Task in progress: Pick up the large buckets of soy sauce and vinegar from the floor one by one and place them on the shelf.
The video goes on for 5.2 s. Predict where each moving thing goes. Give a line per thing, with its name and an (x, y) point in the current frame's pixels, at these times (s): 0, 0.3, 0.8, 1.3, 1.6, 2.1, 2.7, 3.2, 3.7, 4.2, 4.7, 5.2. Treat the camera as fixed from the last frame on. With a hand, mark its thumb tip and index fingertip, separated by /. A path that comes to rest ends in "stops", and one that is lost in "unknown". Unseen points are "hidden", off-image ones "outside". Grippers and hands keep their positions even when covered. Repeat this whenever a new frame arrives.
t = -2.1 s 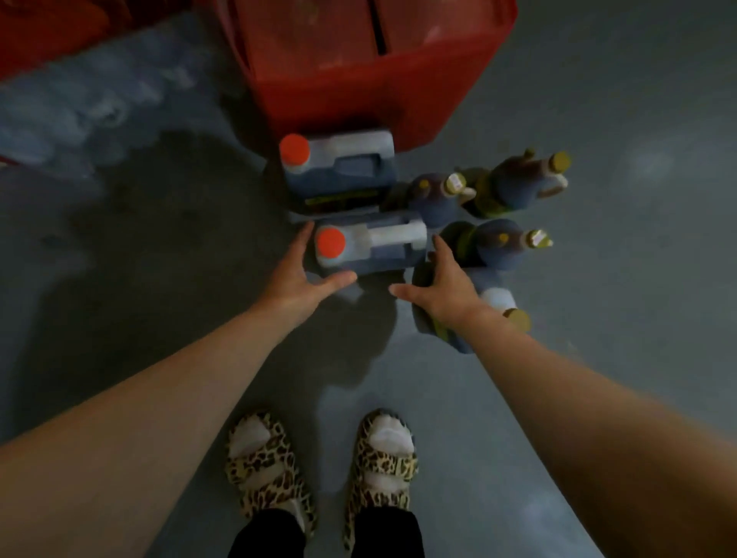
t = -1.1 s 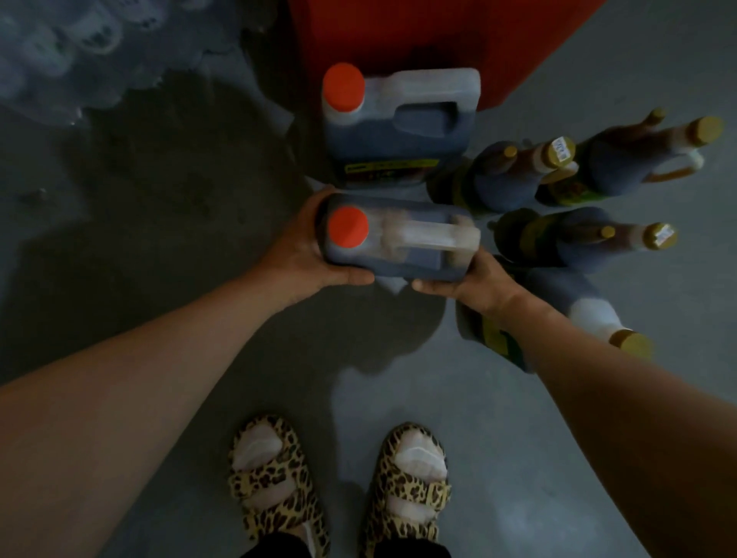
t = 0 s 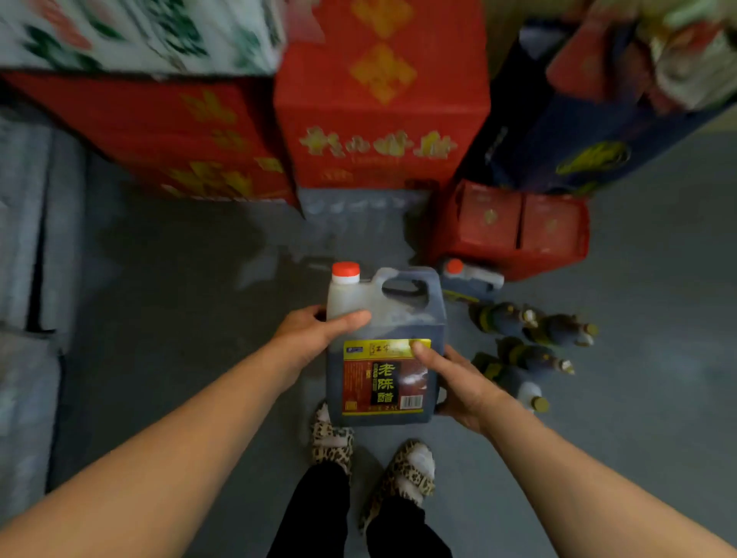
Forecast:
red-capped dark vinegar jug: (385, 349) (237, 296) hidden hidden hidden hidden hidden hidden hidden hidden hidden hidden
left hand: (375, 315)/(356, 312) (128, 177)/(151, 235) unknown
right hand: (410, 348)/(409, 339) (301, 334)/(320, 272) unknown

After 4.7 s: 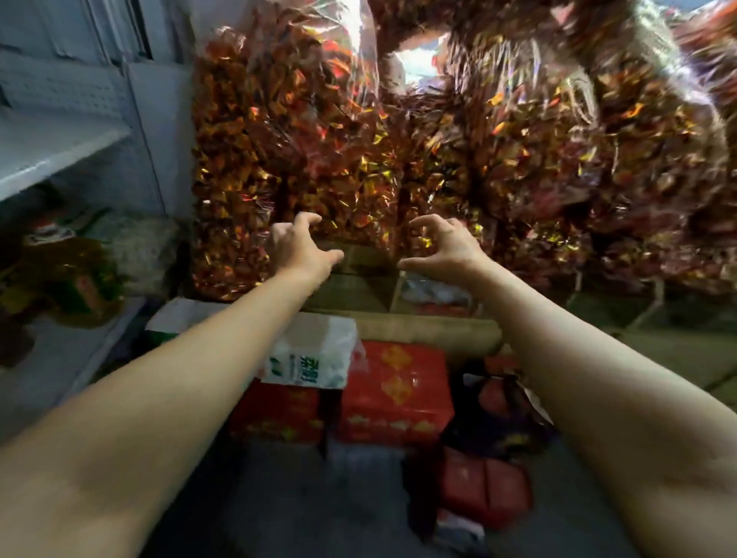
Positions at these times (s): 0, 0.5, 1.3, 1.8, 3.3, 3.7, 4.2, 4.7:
red-capped dark vinegar jug: (458, 534) (458, 534) (458, 534) (458, 526) (432, 543) (433, 542) (433, 544) outside
left hand: (344, 250)/(318, 219) (514, 359)/(492, 332) (480, 497)/(463, 478) (458, 526)/(446, 506) (426, 540)/(422, 516) (423, 553)/(415, 508) (420, 552)/(417, 512) outside/(391, 543)
right hand: (400, 266)/(412, 226) (559, 377)/(567, 344) (499, 534)/(512, 522) (454, 549)/(481, 538) outside/(451, 537) outside/(449, 546) outside/(451, 546) outside/(426, 554)

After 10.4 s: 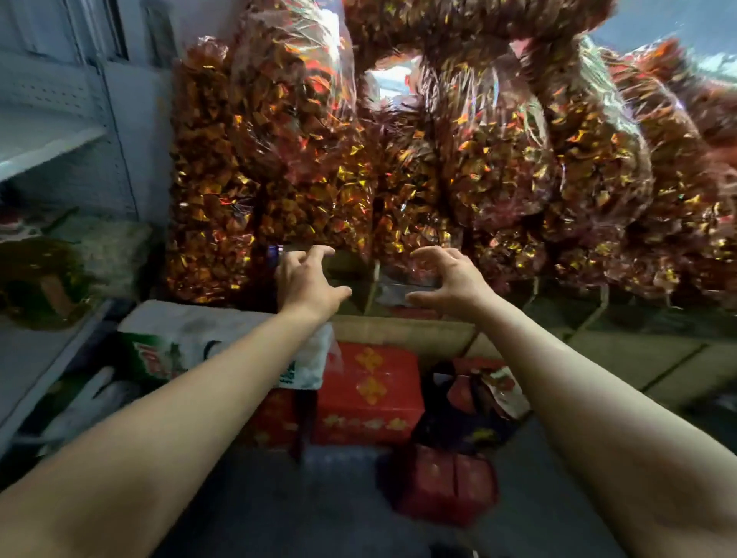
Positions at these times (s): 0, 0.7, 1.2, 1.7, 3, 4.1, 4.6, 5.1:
left hand: (350, 287)/(332, 252) (593, 522)/(566, 474) outside outside outside outside outside outside
right hand: (406, 299)/(412, 257) outside/(644, 509) outside outside outside outside outside outside

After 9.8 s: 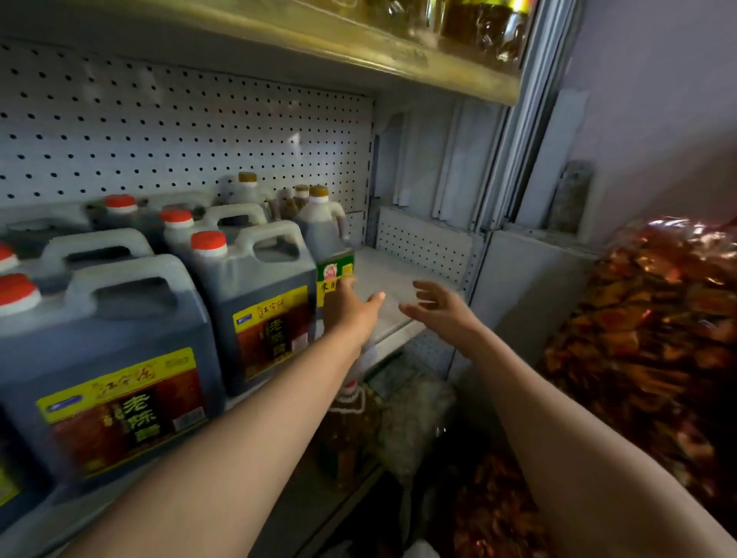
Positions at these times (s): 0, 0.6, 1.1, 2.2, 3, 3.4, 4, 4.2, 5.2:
left hand: (379, 289)/(353, 277) outside unknown
right hand: (400, 307)/(411, 285) outside unknown

